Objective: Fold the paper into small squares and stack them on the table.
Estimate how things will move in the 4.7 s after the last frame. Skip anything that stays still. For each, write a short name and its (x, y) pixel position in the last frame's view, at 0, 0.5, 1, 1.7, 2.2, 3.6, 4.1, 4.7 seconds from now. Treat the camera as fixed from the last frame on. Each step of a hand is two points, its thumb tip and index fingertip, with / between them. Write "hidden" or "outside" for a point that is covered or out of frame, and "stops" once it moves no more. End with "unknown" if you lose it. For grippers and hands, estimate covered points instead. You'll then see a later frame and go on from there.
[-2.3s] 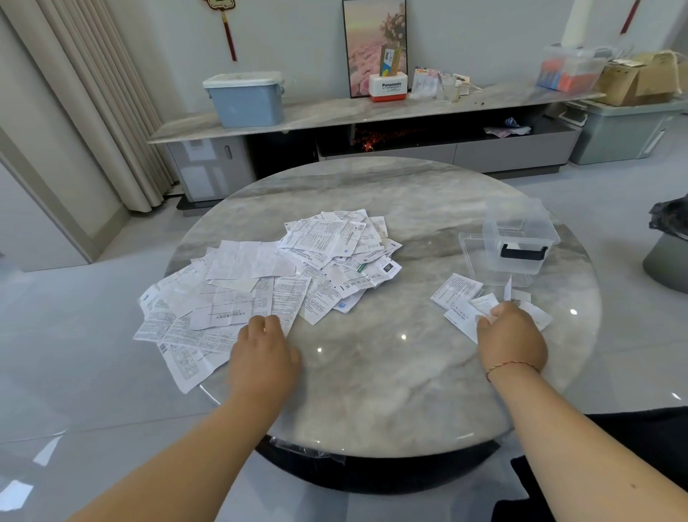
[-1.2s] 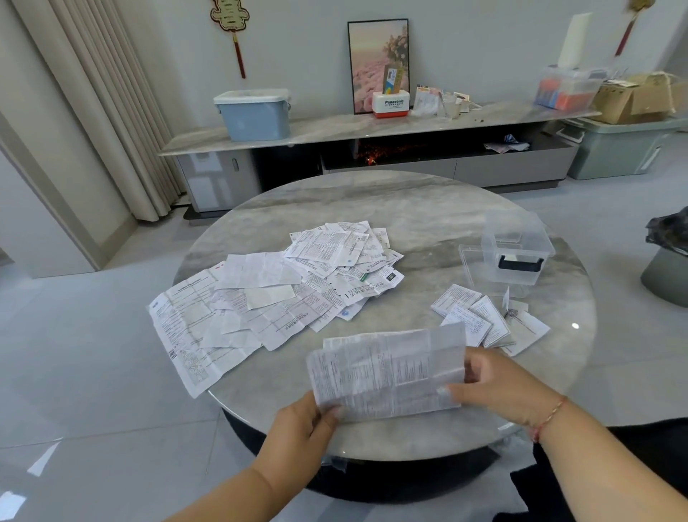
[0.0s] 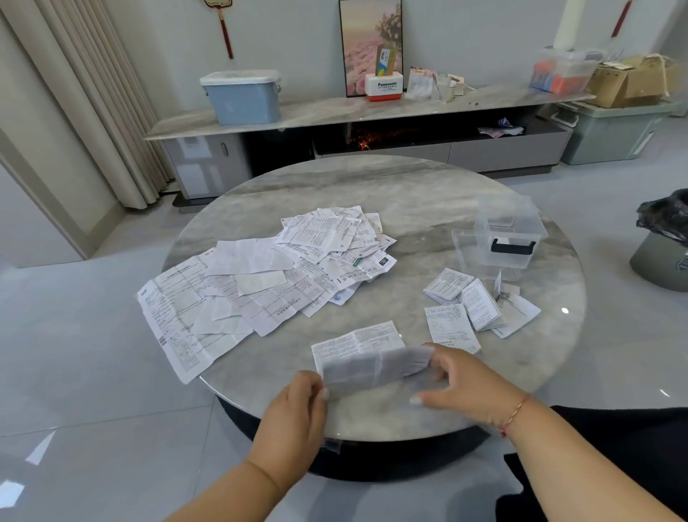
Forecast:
large printed white sheet: (368, 358) (376, 353) (366, 368) (373, 377) (373, 385) (386, 334) (391, 325) (411, 319)
folded printed white slip: (451, 328) (451, 328) (451, 328) (451, 328) (451, 328) (448, 320) (442, 341) (445, 360)
left hand: (324, 388)/(322, 398) (345, 400)/(349, 374) (357, 401)/(360, 399) (383, 437)/(378, 395) (352, 384)/(350, 372) (361, 334)/(366, 344) (369, 329)/(379, 312) (395, 351)/(401, 322)
right hand: (411, 401)/(399, 359) (399, 370)/(413, 322) (404, 414)/(393, 351) (377, 392)/(388, 364) (376, 380)/(389, 382) (427, 357)/(450, 343) (422, 402)/(437, 388) (439, 355)/(458, 352)

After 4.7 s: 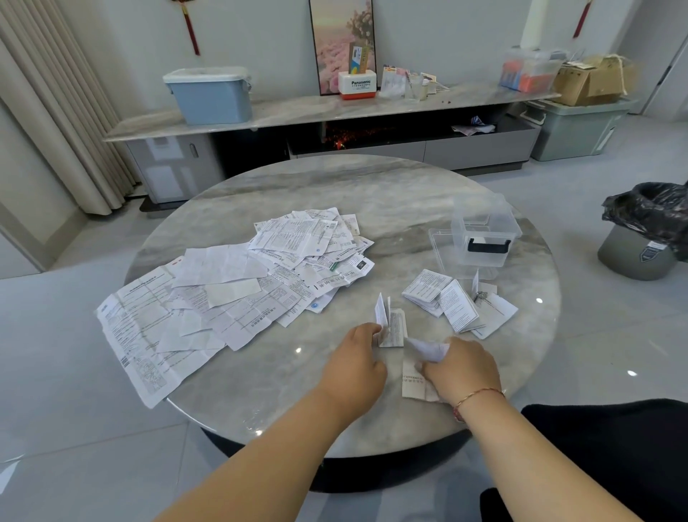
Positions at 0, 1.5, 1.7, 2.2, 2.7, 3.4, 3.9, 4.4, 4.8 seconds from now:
large printed white sheet: (390, 324) (391, 310) (391, 310) (391, 310) hidden hidden hidden hidden hidden
folded printed white slip: (425, 368) (381, 329) (404, 324) (409, 334) (402, 304) (397, 315) (402, 315) stops
cream receipt with blue stripe: (233, 292) (233, 292) (233, 292) (233, 292) (236, 277) (336, 369) (344, 389) (354, 409) (343, 400)
left hand: (374, 358)/(380, 328) (361, 316)/(357, 305) (393, 322)/(385, 313) (312, 278)/(303, 276) (216, 291)/(225, 283) (286, 422)/(304, 419) (314, 388)/(312, 353) (368, 463)/(356, 430) (342, 429)/(337, 426)
right hand: (420, 359)/(438, 355) (398, 327)/(394, 311) (427, 312)/(426, 285) (389, 263)/(383, 248) (353, 343)/(348, 319) (399, 301)/(400, 284) (354, 389)/(357, 363) (381, 398)/(366, 368) (380, 472)/(352, 397)

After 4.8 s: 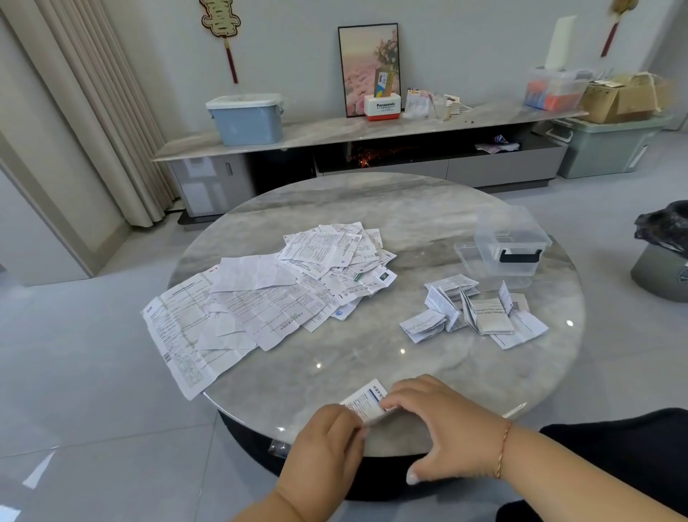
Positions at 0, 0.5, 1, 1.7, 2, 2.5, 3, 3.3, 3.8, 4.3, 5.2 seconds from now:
cream receipt with blue stripe: (365, 403) (373, 415) (381, 402) (442, 361) stops
white printed receipt: hidden hidden hidden hidden hidden (318, 240) (318, 240) (317, 240) (329, 254) (343, 398) (360, 400)
left hand: (365, 428)/(361, 425) (368, 442)/(359, 415) (361, 404)/(356, 416) (392, 349)/(397, 323) (432, 344)/(427, 338) (399, 313)/(397, 308) (348, 265)/(343, 275) (350, 266)/(335, 256) (331, 271)/(330, 274) (308, 367)/(304, 366) (336, 402)/(322, 379)
right hand: (401, 471)/(375, 399) (376, 405)/(380, 395) (379, 404)/(372, 408) (468, 303)/(466, 312) (456, 267)/(444, 260) (449, 292)/(448, 281) (431, 261)/(425, 250) (423, 263)/(419, 256) (407, 267)/(403, 256) (375, 406)/(376, 377) (377, 400)/(378, 369)

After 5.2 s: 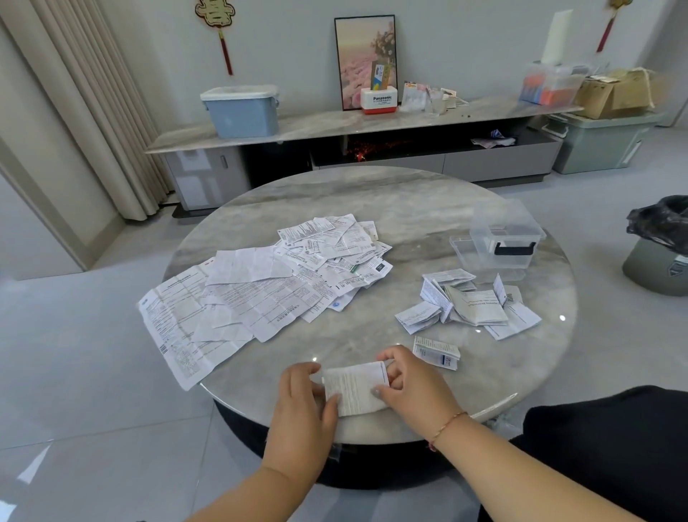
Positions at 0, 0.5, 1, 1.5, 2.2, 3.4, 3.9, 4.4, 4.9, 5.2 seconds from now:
white printed receipt: (356, 389) (361, 410) (356, 403) (353, 415) (356, 332) (389, 304) stops
small white printed receipt: hidden hidden hidden hidden hidden (335, 243) (342, 255) (364, 380) (368, 393) (366, 400)
left hand: (333, 391)/(318, 369) (357, 441)/(357, 429) (336, 409)/(341, 385) (338, 420)/(341, 422) (331, 322)/(335, 337) (352, 254)/(343, 244) (314, 274)/(326, 271) (340, 393)/(346, 383) (352, 424)/(356, 423) (350, 411)/(344, 416)
right hand: (373, 389)/(373, 360) (369, 415)/(366, 371) (356, 400)/(354, 370) (354, 405)/(356, 405) (422, 323)/(423, 339) (375, 328)/(371, 329) (379, 320)/(372, 317) (377, 382)/(373, 391) (369, 406)/(394, 353) (377, 401)/(376, 387)

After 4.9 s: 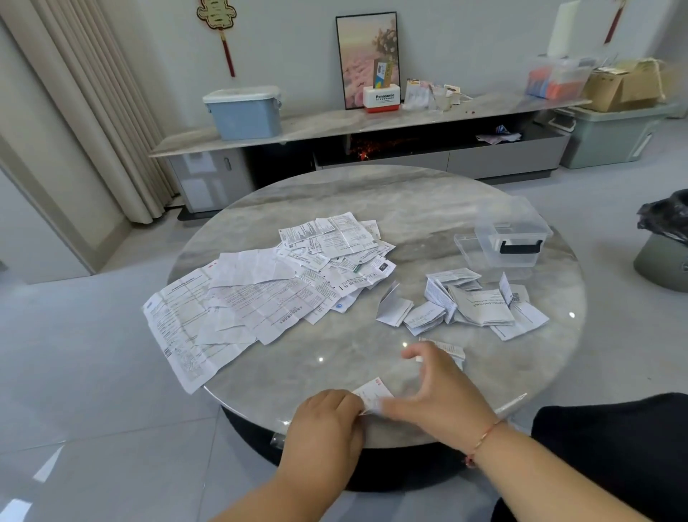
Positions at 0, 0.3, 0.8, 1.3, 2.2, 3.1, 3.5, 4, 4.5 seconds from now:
small white printed receipt: (372, 396) (370, 403) (371, 417) (383, 399) (392, 334) (402, 318) stops
white printed form slip: (342, 235) (342, 235) (342, 235) (342, 235) (342, 235) (341, 233) (338, 250) (347, 364) (356, 416)
left hand: (355, 427)/(360, 427) (353, 414)/(348, 419) (365, 446)/(361, 425) (364, 397)/(362, 411) (366, 331)/(370, 336) (349, 269)/(341, 258) (330, 267)/(336, 267) (311, 372)/(319, 371) (364, 473)/(367, 443)
right hand: (372, 410)/(397, 356) (381, 404)/(379, 390) (372, 433)/(361, 400) (373, 400)/(375, 405) (450, 336)/(442, 339) (397, 330)/(392, 335) (393, 332)/(389, 337) (372, 389)/(371, 337) (377, 404)/(401, 359)

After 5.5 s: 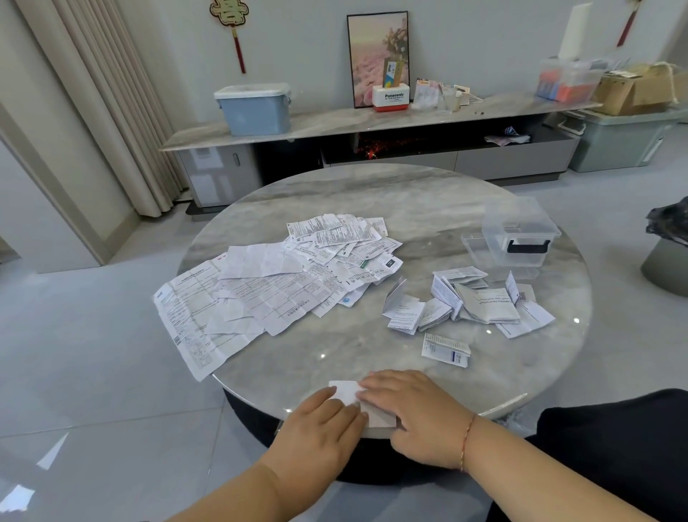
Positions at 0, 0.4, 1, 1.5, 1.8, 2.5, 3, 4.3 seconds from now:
white printed form slip: (363, 405) (371, 415) (364, 412) (375, 370) (400, 313) (394, 292) stops
pale creased white sheet: (262, 260) (262, 260) (262, 260) (262, 260) (262, 260) (262, 260) (260, 257) (381, 369)
left hand: (348, 420)/(356, 414) (348, 434)/(361, 424) (352, 430)/(351, 422) (358, 346)/(363, 362) (377, 315)/(382, 321) (395, 305)/(391, 320) (306, 285)/(297, 274) (338, 405)/(357, 394)
right hand: (390, 427)/(352, 384) (385, 447)/(369, 419) (372, 404)/(371, 398) (398, 360)/(400, 365) (457, 317)/(453, 322) (444, 337)/(429, 312) (422, 331)/(408, 318) (406, 398)/(397, 384)

